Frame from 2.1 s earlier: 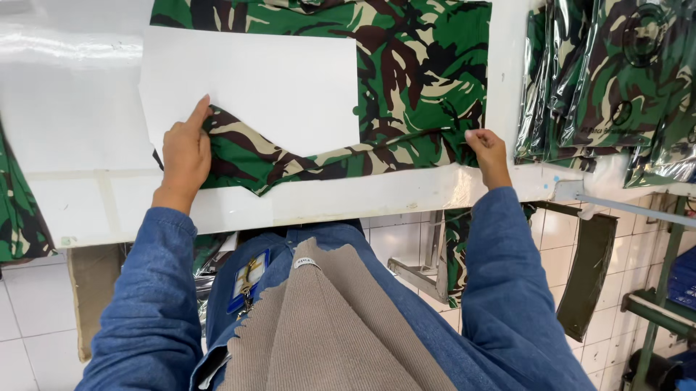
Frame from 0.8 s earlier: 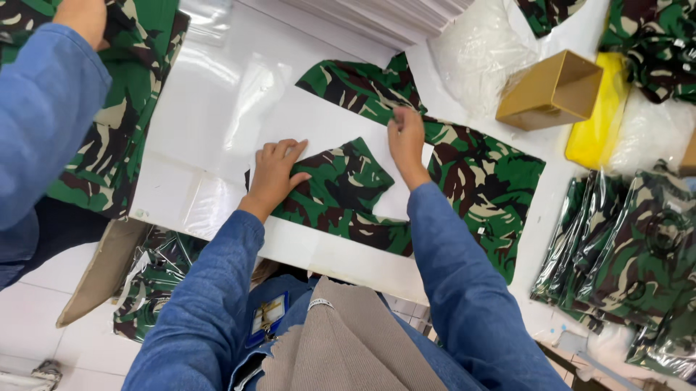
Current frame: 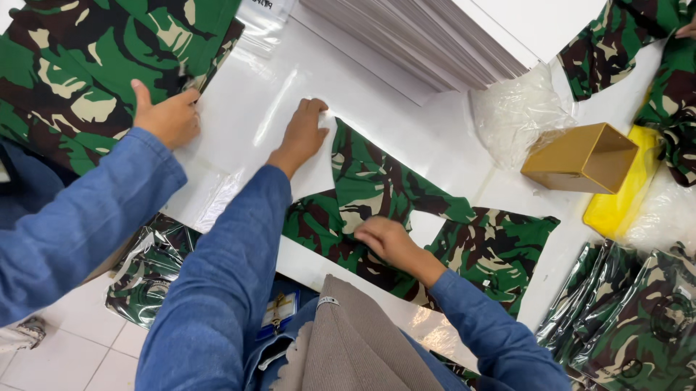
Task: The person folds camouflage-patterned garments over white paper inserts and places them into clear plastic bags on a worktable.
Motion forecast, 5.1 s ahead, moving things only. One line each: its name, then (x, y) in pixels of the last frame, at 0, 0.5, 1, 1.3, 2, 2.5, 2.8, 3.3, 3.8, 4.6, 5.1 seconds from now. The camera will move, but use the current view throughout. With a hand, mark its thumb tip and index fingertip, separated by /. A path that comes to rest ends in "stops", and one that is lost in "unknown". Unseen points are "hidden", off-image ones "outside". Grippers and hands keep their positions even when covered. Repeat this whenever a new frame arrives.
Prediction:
camouflage shirt: (408, 223) (412, 218) (403, 221) (405, 219) (396, 220) (402, 222) (401, 216) (391, 218) (383, 222) (344, 217) (347, 223)
white paper insert: (364, 201) (364, 201) (364, 201) (364, 201) (364, 201) (364, 201) (364, 201) (364, 201) (364, 201) (316, 197) (325, 214)
small clear plastic clip: hidden hidden hidden hidden hidden hidden (421, 171) (317, 181) (321, 188) (292, 192) (306, 208)
left hand: (328, 134)/(329, 112) (334, 127)/(329, 116) (319, 186)/(319, 186) (326, 182)/(317, 176) (324, 200)/(322, 197) (323, 192)/(313, 183) (323, 188)/(314, 178) (321, 190)/(308, 180) (323, 190)/(308, 177) (271, 190)/(266, 174) (336, 190)/(348, 188)
right hand: (356, 242)/(355, 240) (325, 211)/(342, 197) (333, 201)/(331, 203) (332, 198)/(328, 199) (579, 173)/(575, 169) (607, 166)/(600, 162) (426, 171)/(416, 152) (318, 177)/(321, 173) (321, 183)/(324, 179) (477, 216)/(478, 188) (494, 265)/(491, 255)

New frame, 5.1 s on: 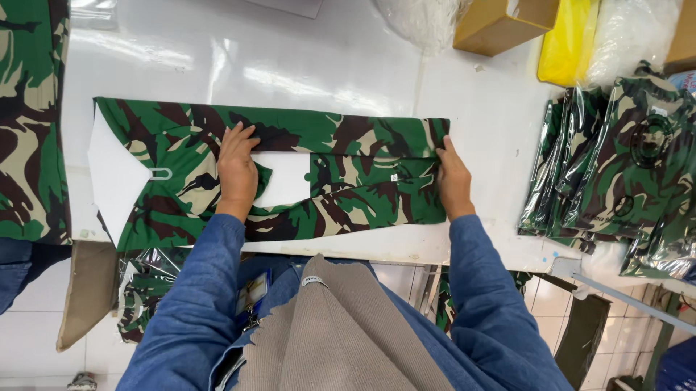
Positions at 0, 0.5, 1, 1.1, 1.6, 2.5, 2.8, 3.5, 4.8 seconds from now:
camouflage shirt: (277, 179) (299, 162) (244, 155) (245, 161) (295, 174) (299, 164) (291, 164) (296, 164) (287, 164)
white paper insert: (204, 174) (204, 174) (201, 171) (193, 179) (270, 165) (292, 136) (286, 136) (279, 143) (278, 143)
small clear plastic clip: hidden hidden hidden hidden hidden hidden (442, 28) (294, 73) (294, 96)
left hand: (248, 149)/(260, 142) (342, 199)/(333, 155) (284, 230)/(243, 205) (274, 213)/(238, 205) (232, 153)/(228, 147) (313, 116)/(307, 107) (309, 115)/(304, 112) (303, 106)/(304, 105) (235, 129)/(230, 123)
right hand: (446, 163)/(439, 154) (460, 157)/(456, 148) (233, 154)/(233, 133) (245, 134)/(228, 126) (349, 158)/(359, 139) (375, 64)/(377, 58) (439, 32)/(447, 31) (299, 80)/(296, 76) (447, 30)/(453, 24)

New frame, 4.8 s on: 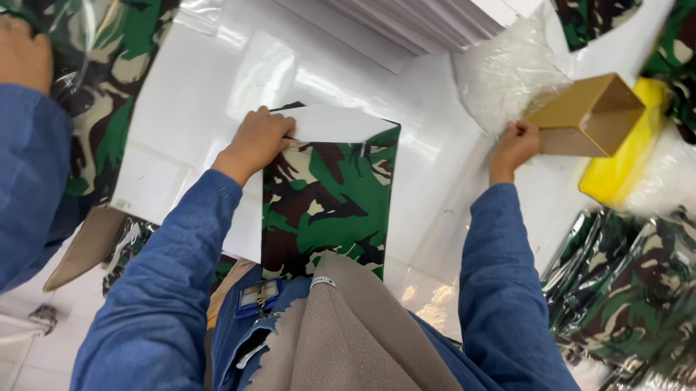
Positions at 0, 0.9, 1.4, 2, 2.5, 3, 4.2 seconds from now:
camouflage shirt: (328, 195) (318, 198) (316, 199) (313, 195) (353, 192) (353, 192) (400, 246)
white paper insert: (331, 179) (321, 184) (318, 185) (316, 182) (353, 174) (353, 174) (384, 242)
clear printed plastic bag: hidden hidden hidden outside outside outside (256, 109)
small clear plastic clip: (515, 128) (298, 125) (290, 132) (290, 139) (319, 148) (319, 148) hidden
left hand: (293, 149)/(291, 142) (291, 140)/(291, 137) (290, 140)/(289, 138) (287, 136)/(285, 137) outside outside (308, 204)/(311, 171)
right hand: (514, 122)/(521, 120) (299, 127)/(294, 120) (288, 129)/(289, 133) (296, 148)/(288, 133) (316, 221)/(309, 192) (396, 214)/(386, 196) (394, 194)/(391, 187)

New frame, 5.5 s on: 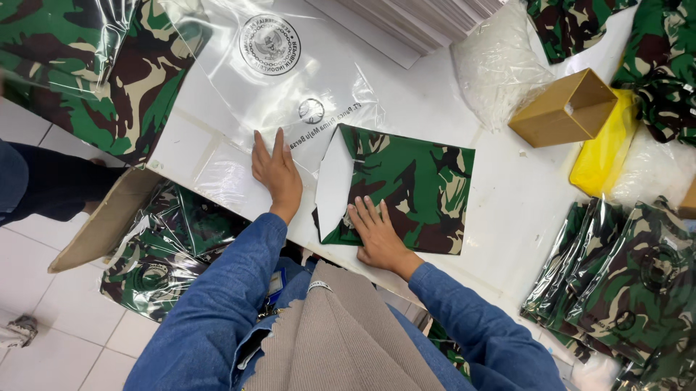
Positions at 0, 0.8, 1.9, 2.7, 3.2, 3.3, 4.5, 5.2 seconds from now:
camouflage shirt: (397, 190) (353, 153) (337, 191) (370, 168) (365, 171) (365, 168) (371, 163) (385, 148)
white paper insert: (383, 188) (340, 142) (343, 174) (377, 148) (368, 153) (368, 150) hidden (391, 133)
clear printed plastic bag: (285, 81) (234, 59) (341, 180) (370, 168) (364, 171) (364, 168) (371, 163) (385, 149)
left hand: (285, 152)/(280, 136) (299, 177)/(246, 167) (274, 247)/(270, 235) (304, 229)/(302, 225) (311, 232)/(301, 225) (311, 233)/(299, 221) (300, 212)/(293, 212) (335, 204)/(309, 166)
right hand: (364, 251)/(349, 214) (355, 112)/(366, 84) (367, 274)/(375, 267) (319, 226)/(317, 221) (298, 238)/(304, 230) (299, 238)/(306, 232) (395, 243)/(393, 246) (372, 243)/(400, 215)

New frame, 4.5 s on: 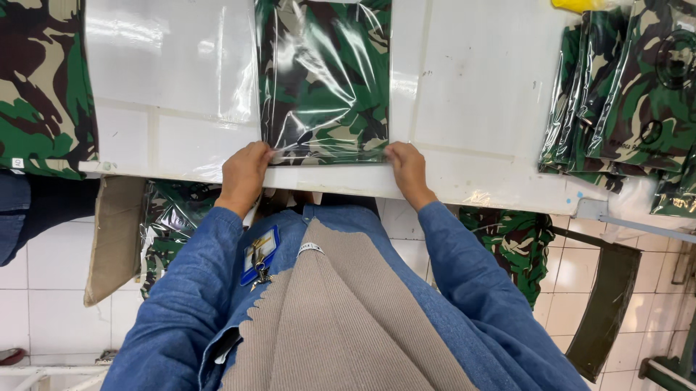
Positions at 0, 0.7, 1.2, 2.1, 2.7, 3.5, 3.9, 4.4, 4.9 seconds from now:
camouflage shirt: (324, 76) (331, 52) (493, 99) outside hidden hidden hidden outside outside
clear printed plastic bag: (324, 76) (331, 52) (493, 99) outside hidden hidden hidden outside outside
bundle of unfolded camouflage shirts: (509, 244) (509, 244) (509, 244) (509, 244) (509, 244) (560, 279) (599, 286) outside (485, 175)
left hand: (274, 158)/(267, 162) (306, 136)/(259, 104) (403, 179)/(412, 147) (414, 164)/(418, 137) (384, 238)/(395, 219) (345, 262)/(354, 245) (464, 303)/(459, 296) (503, 276)/(484, 261) (379, 225)/(338, 197)
right hand: (386, 153)/(385, 158) (361, 162)/(378, 121) (493, 190)/(493, 191) outside (450, 247)/(450, 238) (486, 284)/(481, 275) (539, 298)/(537, 295) outside/(690, 388) (557, 119)/(529, 110)

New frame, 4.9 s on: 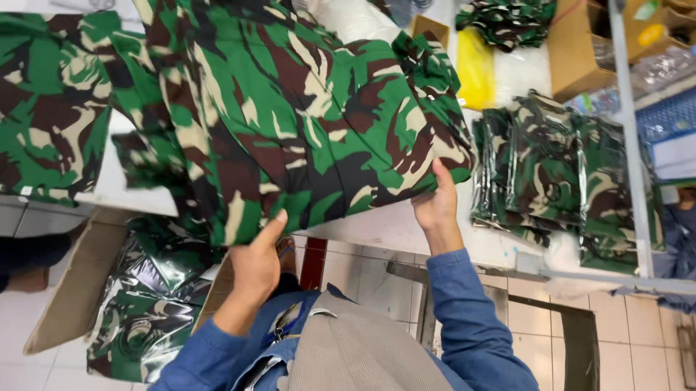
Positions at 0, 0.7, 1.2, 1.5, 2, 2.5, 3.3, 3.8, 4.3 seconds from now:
bundle of unfolded camouflage shirts: (299, 119) (299, 156) (295, 153) (298, 147) (300, 155) (303, 146) (391, 234) (371, 222) (347, 209)
left hand: (289, 214)/(261, 193) (271, 188)/(248, 148) (338, 234)/(349, 225) (268, 200)/(254, 181) (312, 225)/(315, 207) (306, 221)/(299, 203) (310, 242)/(310, 259) unknown
right hand: (440, 160)/(425, 157) (360, 182)/(372, 164) (312, 152)/(362, 136) (328, 124)/(357, 130) (347, 147)/(368, 124) (314, 248)/(326, 196) (556, 337)/(553, 326) unknown

